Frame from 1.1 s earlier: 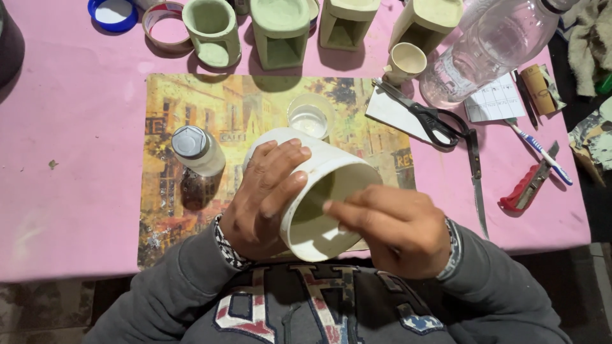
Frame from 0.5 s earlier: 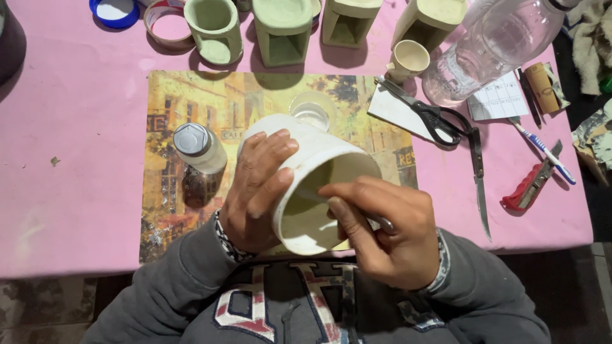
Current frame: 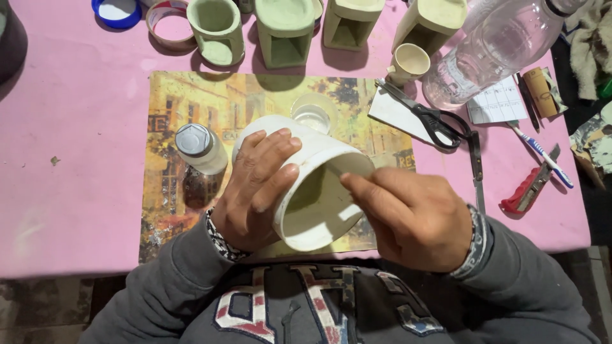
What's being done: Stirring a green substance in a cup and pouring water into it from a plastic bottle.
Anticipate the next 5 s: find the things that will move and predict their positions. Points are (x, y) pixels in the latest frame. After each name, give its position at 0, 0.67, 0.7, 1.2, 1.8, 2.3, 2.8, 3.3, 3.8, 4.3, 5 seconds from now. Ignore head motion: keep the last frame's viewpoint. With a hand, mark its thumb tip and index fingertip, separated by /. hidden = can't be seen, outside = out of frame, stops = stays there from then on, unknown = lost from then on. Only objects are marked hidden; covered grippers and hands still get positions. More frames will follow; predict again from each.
left hand: (310, 197)/(290, 170) (308, 194)/(285, 168) (307, 192)/(285, 168) (305, 193)/(290, 168) (312, 197)/(299, 173) (317, 197)/(301, 171) (316, 202)/(300, 173) (318, 204)/(300, 173) (322, 210)/(312, 165) (319, 206)/(310, 169) (315, 203)/(298, 166)
right hand: (369, 200)/(347, 177) (368, 212)/(354, 195) (369, 208)/(355, 190) (413, 243)/(381, 221) (374, 209)/(364, 193) (363, 202)/(351, 197) (370, 199)/(347, 183) (363, 203)/(349, 193) (379, 220)/(342, 182) (354, 211)/(340, 201) (378, 214)/(362, 207)

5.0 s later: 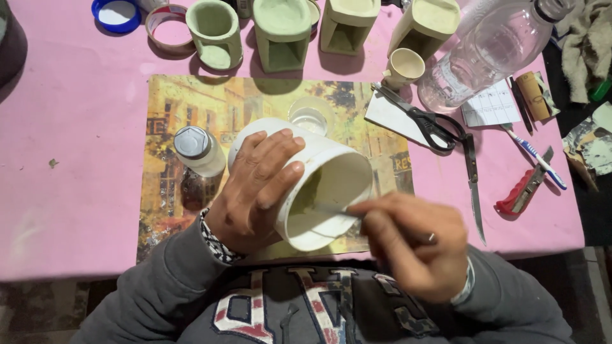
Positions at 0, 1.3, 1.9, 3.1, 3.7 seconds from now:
left hand: (311, 203)/(294, 166) (311, 204)/(292, 166) (315, 210)/(291, 165) (316, 207)/(280, 173) (312, 196)/(304, 167)
right hand: (374, 214)/(357, 208) (360, 216)/(339, 204) (359, 221)/(324, 200) (366, 217)/(342, 203) (367, 197)/(349, 193)

